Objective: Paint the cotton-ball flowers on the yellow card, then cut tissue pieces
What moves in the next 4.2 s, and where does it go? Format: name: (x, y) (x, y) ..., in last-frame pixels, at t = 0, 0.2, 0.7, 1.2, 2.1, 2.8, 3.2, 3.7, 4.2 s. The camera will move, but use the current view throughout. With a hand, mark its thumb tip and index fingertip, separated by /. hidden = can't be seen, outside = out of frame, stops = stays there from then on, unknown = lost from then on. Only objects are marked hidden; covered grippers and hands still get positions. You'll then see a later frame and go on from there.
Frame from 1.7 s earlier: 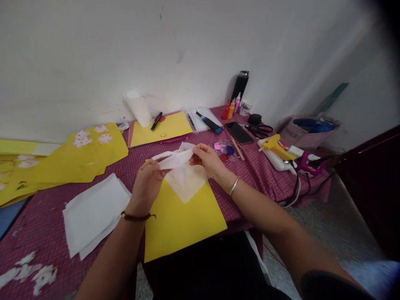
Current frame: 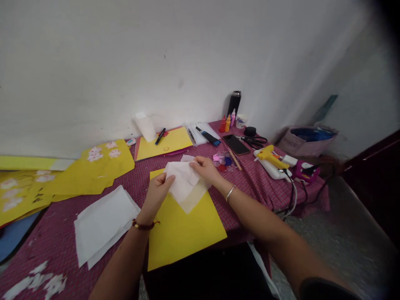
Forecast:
white tissue sheet: (181, 179) (181, 182) (185, 179) (167, 163) (159, 179) (142, 170) (109, 210) (91, 210) (132, 200)
thin white tissue rectangle: hidden hidden hidden (196, 158) (207, 156) (203, 160) (173, 159) (151, 155) (165, 151)
left hand: (175, 177)/(173, 183) (175, 178)/(171, 186) (184, 186)/(177, 194) (165, 172)/(163, 170) (157, 173)/(155, 172) (120, 171)/(133, 168) (97, 201)/(104, 197) (78, 204)/(98, 196) unknown
right hand: (191, 164)/(195, 169) (189, 170)/(189, 166) (192, 165)/(193, 167) (203, 150)/(205, 151) (213, 146)/(215, 146) (208, 149)/(209, 148) (159, 149)/(162, 149) (147, 149)/(147, 143) (144, 177)/(141, 192)

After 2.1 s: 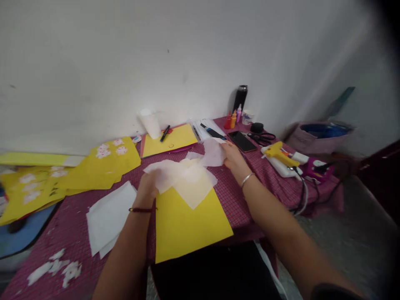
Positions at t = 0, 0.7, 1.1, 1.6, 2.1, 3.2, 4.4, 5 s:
white tissue sheet: (165, 174) (149, 165) (118, 203) (102, 202) (140, 194) (182, 164) (186, 179) (187, 167)
thin white tissue rectangle: (212, 152) (209, 156) (179, 155) (157, 151) (170, 148) stops
left hand: (164, 169)/(161, 168) (128, 166)/(140, 163) (108, 194)/(114, 191) (91, 197)/(108, 189) unknown
right hand: (219, 142)/(221, 142) (215, 145)/(215, 144) (165, 144)/(168, 145) (153, 145)/(153, 139) (151, 172)/(149, 186) (194, 170)/(191, 166) (200, 171)/(201, 173) (201, 166)/(201, 167)

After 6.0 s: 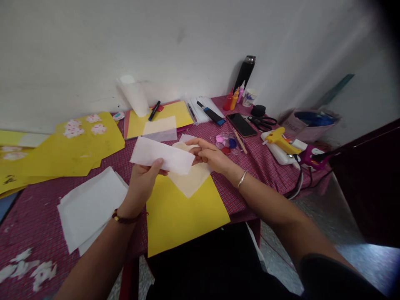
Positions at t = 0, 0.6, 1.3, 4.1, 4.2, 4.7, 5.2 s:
blue and black utility knife: (212, 114) (212, 114) (212, 114) (212, 113) (210, 113) (210, 117) (195, 177)
white tissue sheet: (162, 156) (177, 168) (185, 158) (151, 155) (148, 156) (143, 159) (137, 157)
left hand: (163, 159)/(164, 164) (178, 169)/(173, 156) (176, 169)/(177, 174) (156, 157)/(156, 159) (154, 154)/(154, 156) (148, 156)/(146, 154) (142, 155)/(138, 152)
right hand: (196, 155)/(187, 147) (175, 170)/(175, 169) (184, 158)/(182, 155) (216, 118)/(217, 112) (213, 120)/(214, 113) (215, 130)/(214, 115) (213, 190)/(197, 170)

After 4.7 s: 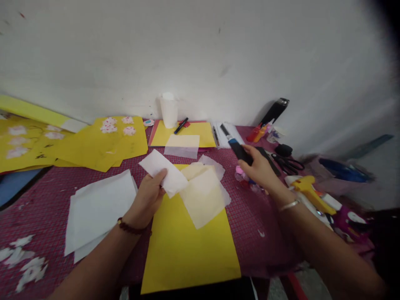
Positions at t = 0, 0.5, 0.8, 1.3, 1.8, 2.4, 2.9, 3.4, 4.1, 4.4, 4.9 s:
blue and black utility knife: (237, 147) (220, 221) (215, 211) (211, 195) (217, 192) (220, 193) (218, 192) (218, 191) (217, 193) stops
white tissue sheet: (164, 172) (159, 169) (162, 172) (167, 173) (169, 174) (167, 173) (173, 173) (174, 178) (179, 181) (173, 182) (178, 180)
left hand: (169, 170)/(167, 167) (164, 168)/(161, 165) (168, 170)/(165, 167) (175, 172)/(173, 165) (183, 182)/(177, 176) (180, 176)/(176, 172) (182, 179)/(175, 172) (184, 184)/(178, 177) (192, 190)/(188, 176) (179, 189)/(180, 177) (192, 194)/(190, 170)
right hand: (240, 161)/(241, 146) (230, 231)/(217, 202) (225, 225)/(212, 198) (218, 209)/(208, 188) (216, 201)/(213, 186) (218, 200)/(215, 188) (217, 201)/(214, 187) (217, 201)/(214, 187) (216, 202)/(212, 189) stops

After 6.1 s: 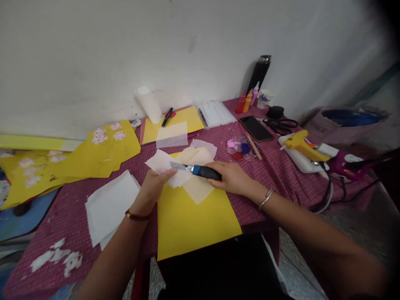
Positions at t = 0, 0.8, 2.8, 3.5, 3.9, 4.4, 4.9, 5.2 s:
white tissue sheet: (168, 167) (177, 167) (179, 174) (173, 169) (178, 170) (181, 171) (181, 174) (183, 178)
left hand: (178, 169)/(175, 165) (175, 171)/(178, 155) (178, 171)/(179, 169) (171, 164)/(172, 159) (175, 163)/(175, 163) (180, 165)/(181, 166) (175, 166)/(177, 168) (179, 169)/(180, 171)

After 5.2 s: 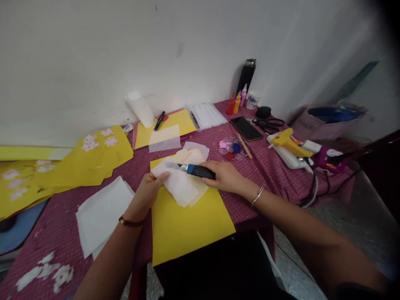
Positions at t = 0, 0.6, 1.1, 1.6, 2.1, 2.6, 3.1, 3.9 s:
blue and black utility knife: (194, 170) (203, 155) (207, 139) (189, 132) (193, 136) stops
white tissue sheet: (176, 182) (165, 185) (155, 175) (157, 177) (170, 181) (171, 180) (179, 166) (173, 172)
left hand: (172, 173)/(173, 174) (163, 174)/(165, 175) (156, 174)/(152, 166) (157, 170)/(159, 166) (171, 175)/(170, 173) (162, 168)/(161, 177) (133, 162)/(131, 161) (170, 181)/(171, 175)
right hand: (203, 179)/(197, 168) (209, 165)/(207, 154) (211, 144)/(214, 140) (187, 132)/(187, 126) (177, 171)/(187, 176) (182, 168)/(190, 172) (188, 156)/(192, 158) (185, 166)/(184, 166)

